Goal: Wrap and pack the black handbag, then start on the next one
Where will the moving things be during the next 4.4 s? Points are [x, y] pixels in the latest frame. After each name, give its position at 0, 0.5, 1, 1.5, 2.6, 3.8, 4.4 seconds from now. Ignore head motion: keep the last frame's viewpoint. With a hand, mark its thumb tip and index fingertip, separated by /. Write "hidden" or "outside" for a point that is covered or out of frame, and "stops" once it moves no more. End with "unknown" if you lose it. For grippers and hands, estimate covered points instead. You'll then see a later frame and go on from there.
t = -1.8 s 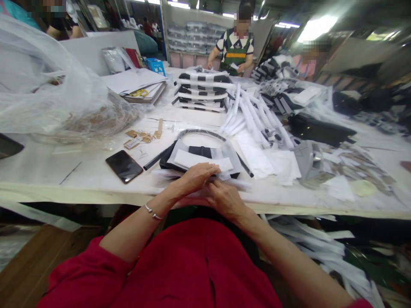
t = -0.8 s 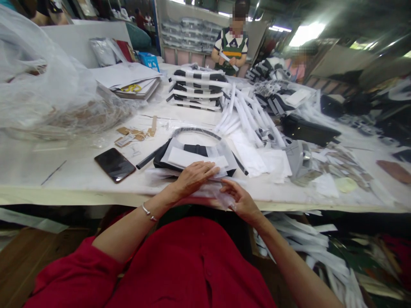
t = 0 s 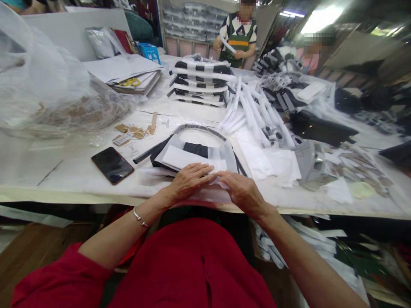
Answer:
translucent paper strip: [218, 187] [215, 192] [212, 196] [210, 159] stops
left hand: [206, 181]/[216, 176] [213, 179]/[214, 175] [211, 180]/[215, 179] [211, 170]/[210, 174] [216, 173]/[215, 171] [166, 179]/[180, 162] [167, 174]/[176, 167]
right hand: [226, 184]/[217, 186] [220, 194]/[213, 196] [217, 199]/[209, 201] [210, 163]/[211, 164] [219, 145]/[216, 144] [209, 174]/[201, 166] [181, 178]/[176, 166]

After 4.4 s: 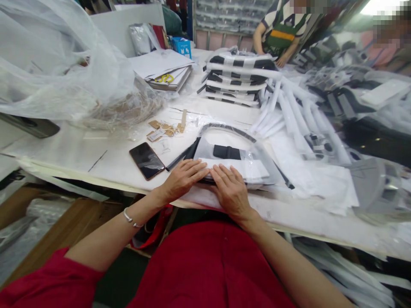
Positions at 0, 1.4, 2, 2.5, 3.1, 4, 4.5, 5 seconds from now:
black handbag in white wrapping: [226, 162] [230, 164] [229, 163] [224, 161] [217, 146] [222, 149] [231, 159] [229, 156]
translucent paper strip: [249, 167] [261, 173] [255, 171] [245, 167] [226, 145] [237, 149] [258, 162] [262, 162]
translucent paper strip: hidden hidden hidden [329, 169] [308, 175] [244, 194] [223, 200] [227, 198]
left hand: [198, 177]/[208, 172] [203, 175]/[216, 168] [195, 177]/[210, 170] [189, 179]/[200, 169] [186, 165]/[183, 152] [186, 168]/[185, 158] [209, 172]/[216, 167] [213, 173]/[220, 166]
right hand: [212, 183]/[209, 170] [217, 175]/[216, 165] [320, 180]/[312, 177] [313, 166]/[310, 165] [292, 166]/[289, 170] unknown

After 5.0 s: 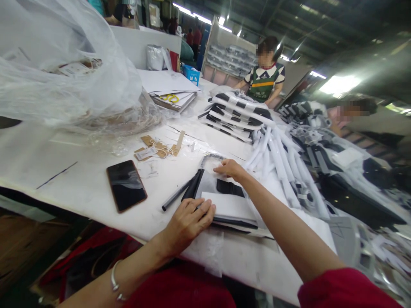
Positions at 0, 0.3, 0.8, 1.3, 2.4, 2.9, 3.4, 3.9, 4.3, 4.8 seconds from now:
black handbag in white wrapping: [226, 200] [226, 204] [235, 206] [241, 208] [237, 209] [237, 213] [240, 214] [236, 212] [234, 208] [234, 205]
translucent paper strip: [262, 217] [264, 218] [268, 220] [269, 224] hidden hidden hidden hidden hidden hidden
translucent paper strip: [215, 248] [233, 247] [220, 235] [217, 232] [209, 258] [207, 269] [208, 273] [226, 247] [221, 212] [222, 205]
left hand: [206, 218]/[215, 210] [210, 219]/[218, 210] [206, 217]/[220, 207] [204, 214]/[221, 205] [202, 224]/[215, 219] [212, 230]/[220, 222] [217, 232]/[217, 227] [213, 231]/[217, 229] [220, 222]/[216, 224] [221, 216]/[218, 215]
right hand: [213, 170]/[220, 168] [215, 166]/[218, 159] [224, 270]/[214, 264] [240, 250]/[238, 254] [224, 225]/[220, 223] [220, 234]/[220, 233] [225, 288]/[215, 275] [232, 247]/[224, 248] [225, 209]/[226, 213] [224, 202]/[226, 206]

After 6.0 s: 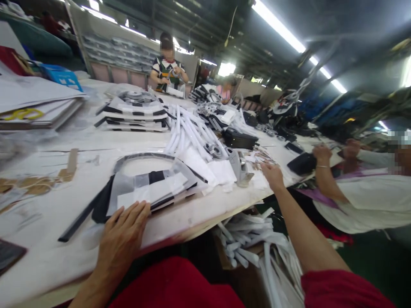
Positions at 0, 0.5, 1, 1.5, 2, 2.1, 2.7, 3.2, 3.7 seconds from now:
black handbag in white wrapping: [151, 190] [152, 188] [148, 190] [145, 191] [143, 192] [143, 191] [143, 192] [147, 192] [148, 193]
left hand: [143, 220]/[153, 205] [140, 222]/[151, 204] [138, 224]/[150, 208] [140, 227]/[150, 209] [140, 226]/[150, 207] [140, 226]/[150, 207] [141, 221]/[150, 207] [140, 226]/[150, 208] [134, 219]/[140, 200]
right hand: [258, 163]/[258, 166] [252, 163]/[253, 166] [244, 182]/[247, 188] [135, 204]/[146, 199] [140, 191]/[139, 177] [140, 184]/[137, 168] [152, 186]/[147, 169] [162, 201]/[158, 178] [180, 199]/[169, 190]

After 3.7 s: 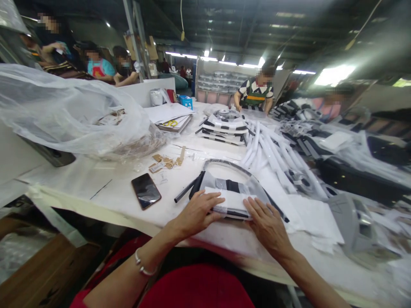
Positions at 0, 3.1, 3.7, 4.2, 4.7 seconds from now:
translucent paper strip: [220, 191] hidden hidden hidden [227, 205]
brown hang tag with string: hidden [246, 227] [214, 213] [216, 198] [212, 173]
right hand: [253, 217]/[245, 202] [246, 218]/[248, 215] [223, 200]/[225, 206] [218, 161]/[220, 167] [207, 174]/[208, 173]

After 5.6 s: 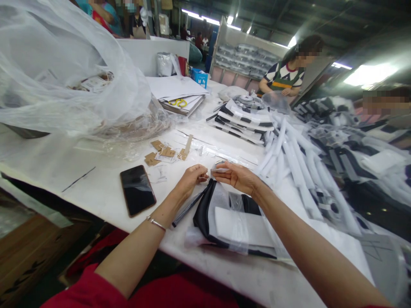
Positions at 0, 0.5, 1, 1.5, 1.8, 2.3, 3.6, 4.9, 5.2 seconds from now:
black handbag in white wrapping: [241, 220] [241, 220] [241, 220] [241, 220] [241, 220] [241, 220] [241, 220] [240, 226] [243, 229]
translucent paper strip: hidden hidden hidden hidden hidden hidden [254, 224] [269, 231] [268, 232]
translucent paper strip: [239, 228] [239, 228] [239, 228] [239, 228] [239, 228] [239, 228] [239, 228] [231, 233] [234, 236]
brown hang tag with string: [220, 171] [210, 165] [206, 173] [208, 174] [207, 175] [202, 170] [195, 168] hidden hidden
left hand: [207, 171]/[205, 174] [204, 165]/[202, 170] [204, 167]/[205, 167] [207, 175]/[212, 168] [211, 177]/[204, 163] [203, 169]/[198, 174] unknown
right hand: [223, 166]/[219, 168] [213, 167]/[208, 163] [206, 172]/[206, 170] [209, 172]/[210, 171] [206, 173]/[204, 172] [211, 168]/[209, 171] [293, 192]/[292, 187] unknown

